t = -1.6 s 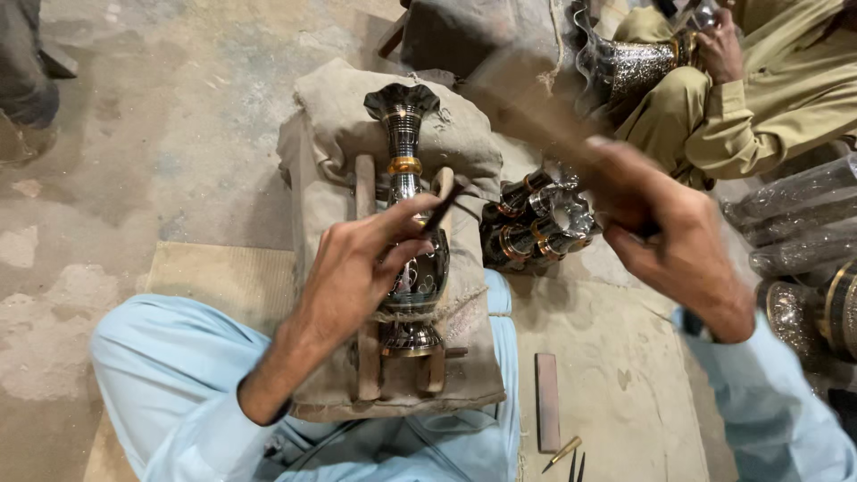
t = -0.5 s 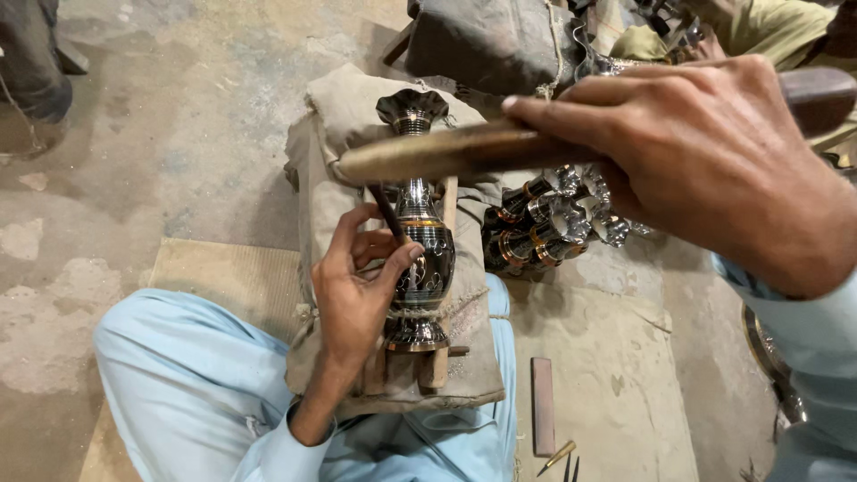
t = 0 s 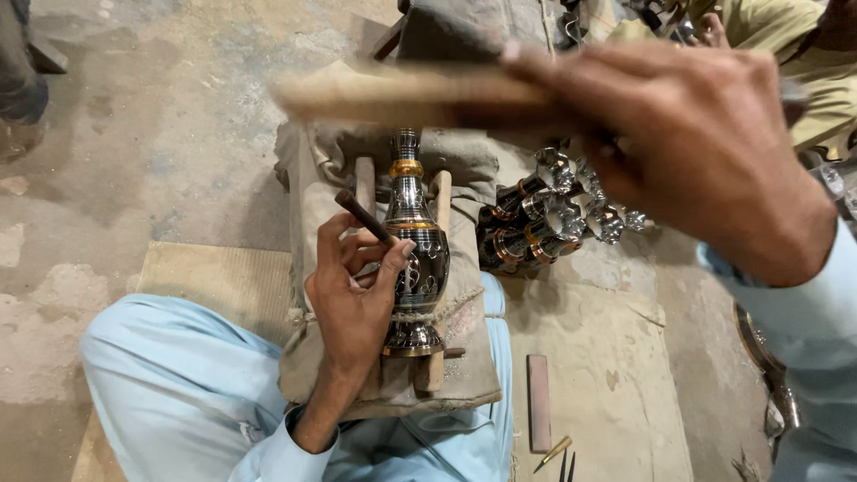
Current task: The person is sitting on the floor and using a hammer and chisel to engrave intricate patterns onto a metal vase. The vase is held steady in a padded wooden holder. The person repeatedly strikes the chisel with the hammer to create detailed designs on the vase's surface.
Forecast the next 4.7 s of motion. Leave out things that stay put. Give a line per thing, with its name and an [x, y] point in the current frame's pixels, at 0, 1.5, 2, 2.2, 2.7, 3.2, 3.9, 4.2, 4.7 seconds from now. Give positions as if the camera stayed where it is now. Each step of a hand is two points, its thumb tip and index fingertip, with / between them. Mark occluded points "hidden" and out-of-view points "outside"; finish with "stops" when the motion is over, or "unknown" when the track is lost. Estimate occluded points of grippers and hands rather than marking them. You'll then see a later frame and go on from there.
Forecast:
wooden mallet stick: [529, 99] [576, 167] [570, 191] [566, 208] [553, 293] [592, 306] [577, 309] [610, 308] [716, 415]
dark metal chisel: [371, 224] [417, 226] [440, 232] [445, 233] [470, 254] [482, 288] [496, 283] [503, 301] [502, 319]
left hand: [405, 244]/[368, 216] [429, 260]/[408, 209] [434, 263]/[432, 210] [438, 272]/[441, 215] [445, 282]/[483, 241] [446, 306]/[500, 272] [458, 299]/[508, 270] [454, 298]/[515, 282] [452, 287]/[505, 300]
right hand: [582, 114]/[538, 61] [630, 187]/[587, 133] [641, 215]/[605, 158] [638, 252]/[600, 184] [588, 335]/[568, 273] [629, 333]/[645, 303] [599, 349]/[601, 299] [616, 346]/[641, 305] [627, 337]/[665, 330]

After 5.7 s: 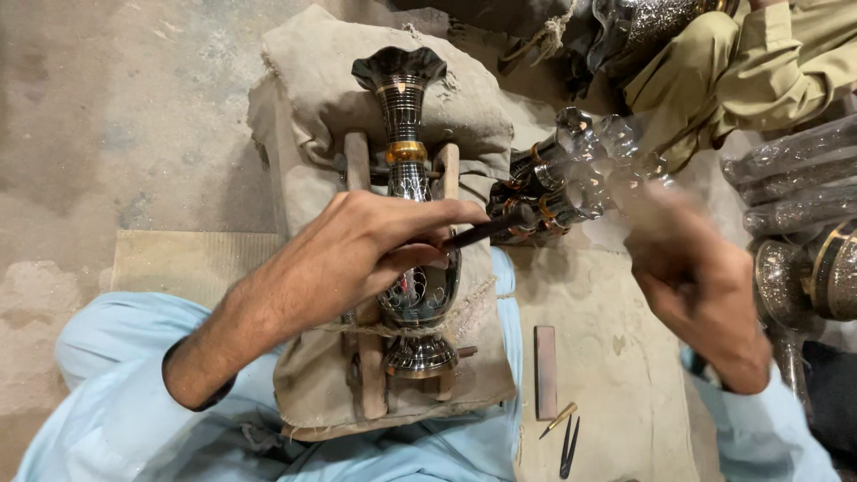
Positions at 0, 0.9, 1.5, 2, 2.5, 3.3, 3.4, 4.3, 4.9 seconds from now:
wooden mallet stick: [629, 194] [575, 117] [576, 47] [671, 106] [746, 229] [583, 234] [621, 229] [757, 230] [707, 151]
dark metal chisel: [479, 233] [405, 193] [388, 201] [445, 215] [474, 253] [477, 249] [480, 254] [465, 240] [458, 231]
left hand: [437, 262]/[483, 216] [414, 239]/[396, 176] [403, 244]/[375, 185] [416, 257]/[439, 199] [427, 275]/[473, 240] [431, 272]/[484, 233] [429, 274]/[488, 239] [422, 265]/[468, 227] [417, 263]/[454, 211]
right hand: [640, 260]/[647, 200] [651, 141]/[596, 72] [636, 129]/[571, 2] [652, 189]/[675, 108] [669, 234]/[674, 193] [630, 272]/[629, 225] [649, 259]/[669, 213] [689, 237]/[733, 199] [658, 204]/[716, 129]

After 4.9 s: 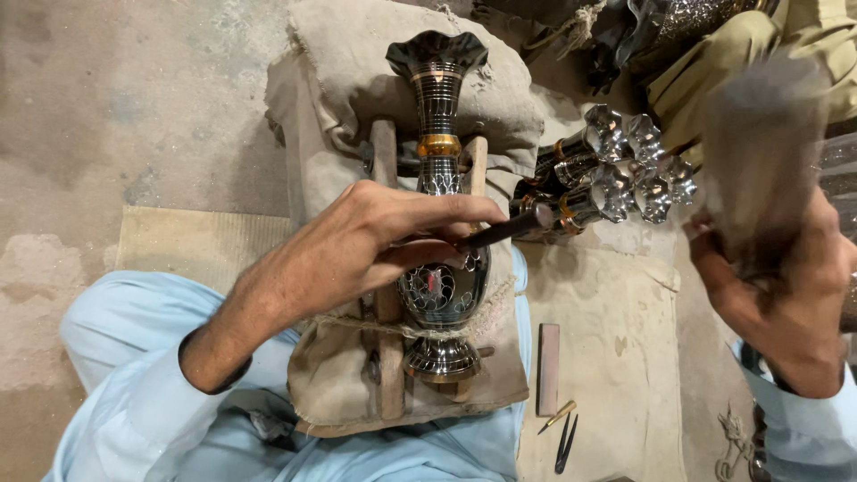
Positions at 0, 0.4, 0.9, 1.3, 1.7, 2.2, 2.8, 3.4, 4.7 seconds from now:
wooden mallet stick: [761, 167] [628, 123] [582, 66] outside [562, 26] outside [588, 47] [615, 175] [305, 255]
dark metal chisel: [498, 232] [454, 185] [416, 172] [391, 168] [374, 177] [362, 181] [301, 222] [345, 235] [327, 243]
left hand: [452, 261]/[497, 211] [440, 240]/[445, 168] [430, 224]/[410, 153] [418, 224]/[390, 154] [410, 213]/[370, 163] [406, 208]/[359, 170] [341, 247]/[291, 203] [393, 249]/[345, 220] [386, 254]/[327, 230]
right hand: [699, 217]/[776, 146] [694, 183]/[677, 90] [650, 98]/[583, 37] [627, 76]/[598, 5] [628, 72]/outside [566, 2]/outside [626, 127]/[667, 38] [683, 229]/[678, 149] [369, 222]/[372, 158]

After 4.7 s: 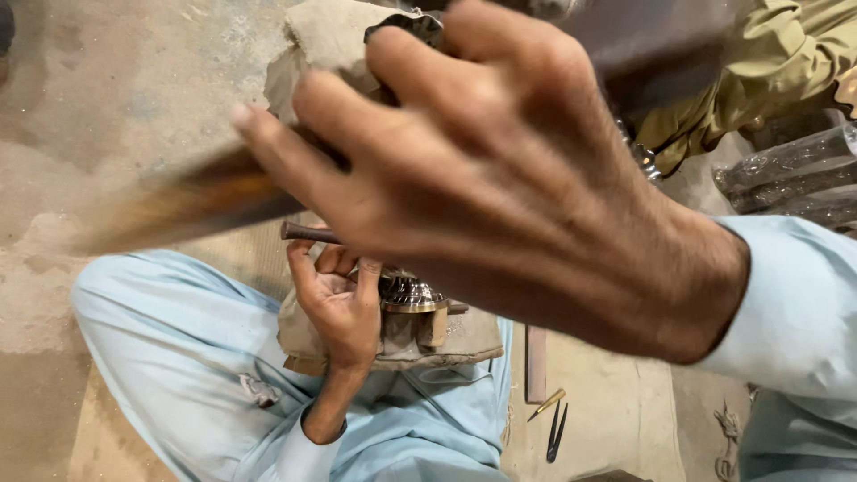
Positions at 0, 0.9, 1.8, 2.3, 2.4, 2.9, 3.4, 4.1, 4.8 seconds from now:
wooden mallet stick: [288, 174] [343, 171] [545, 186] [630, 336] [549, 293] [513, 270] [552, 281] [532, 273] [518, 283]
dark metal chisel: [324, 234] [340, 234] [421, 224] [470, 270] [463, 265] [472, 238] [476, 256] [480, 261] [489, 280]
left hand: [376, 246]/[324, 223] [383, 240]/[340, 224] [411, 250]/[416, 201] [414, 278]/[466, 256] [424, 264]/[475, 257] [439, 259]/[476, 218] [428, 271]/[478, 241] [435, 271]/[484, 251] [441, 257]/[508, 259]
right hand: [336, 155]/[336, 103] [411, 146]/[342, 96] [602, 207]/[604, 158] [610, 305]/[616, 277] [577, 304]/[588, 279] [548, 314]/[547, 263] [576, 288]/[597, 263] [545, 307]/[567, 275] [532, 319]/[553, 304]

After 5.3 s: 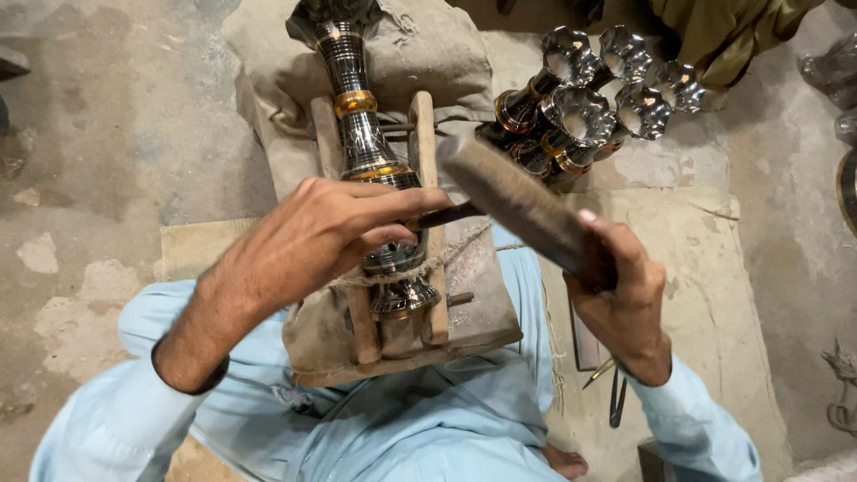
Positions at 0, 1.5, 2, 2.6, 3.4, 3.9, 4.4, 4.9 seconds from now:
wooden mallet stick: [529, 212] [465, 82] [443, 101] [469, 95] [543, 184] [494, 219] [564, 249] [506, 195]
dark metal chisel: [445, 216] [352, 199] [352, 197] [396, 180] [436, 204] [449, 208] [453, 241] [429, 208]
left hand: [412, 241]/[456, 197] [381, 226]/[341, 177] [380, 227]/[343, 180] [392, 220]/[388, 161] [396, 238]/[429, 184] [406, 241]/[452, 194] [393, 250]/[441, 225] [393, 235]/[431, 191]
right hand: [571, 262]/[594, 227] [552, 118]/[518, 22] [521, 113]/[459, 28] [570, 167]/[542, 70] [568, 214]/[582, 176] [545, 256]/[535, 211] [548, 250]/[562, 221] [565, 217]/[557, 175]

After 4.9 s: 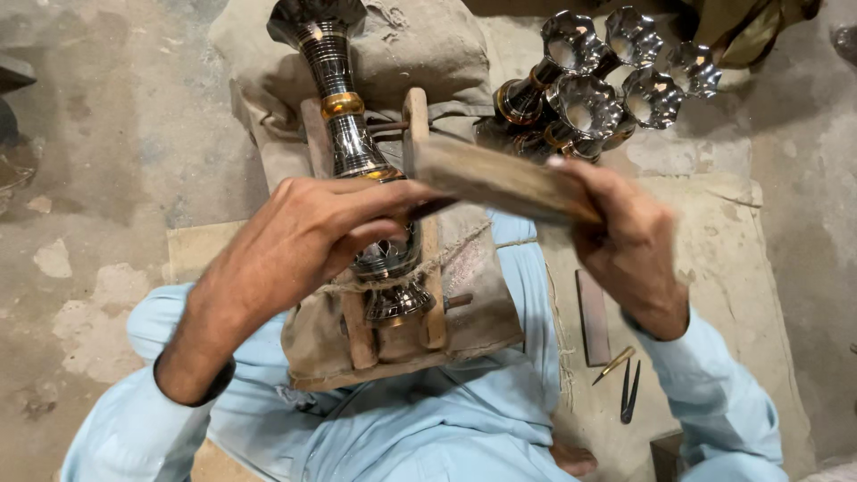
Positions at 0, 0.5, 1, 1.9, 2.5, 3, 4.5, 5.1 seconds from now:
wooden mallet stick: [516, 187] [608, 87] [601, 81] [468, 117] [387, 70] [359, 80] [426, 88] [494, 83]
dark metal chisel: [431, 208] [419, 195] [411, 187] [320, 192] [315, 197] [343, 187] [348, 176] [393, 181]
left hand: [395, 236]/[432, 190] [391, 232]/[406, 177] [387, 228]/[398, 169] [361, 216]/[313, 183] [357, 219]/[309, 186] [365, 221]/[332, 170] [366, 212]/[332, 152] [379, 225]/[383, 155]
right hand: [580, 208]/[568, 165] [578, 165]/[595, 91] [560, 147]/[558, 79] [538, 142]/[487, 73] [498, 51]/outside [477, 101]/[423, 5] [508, 121]/[449, 32] [535, 141]/[525, 57]

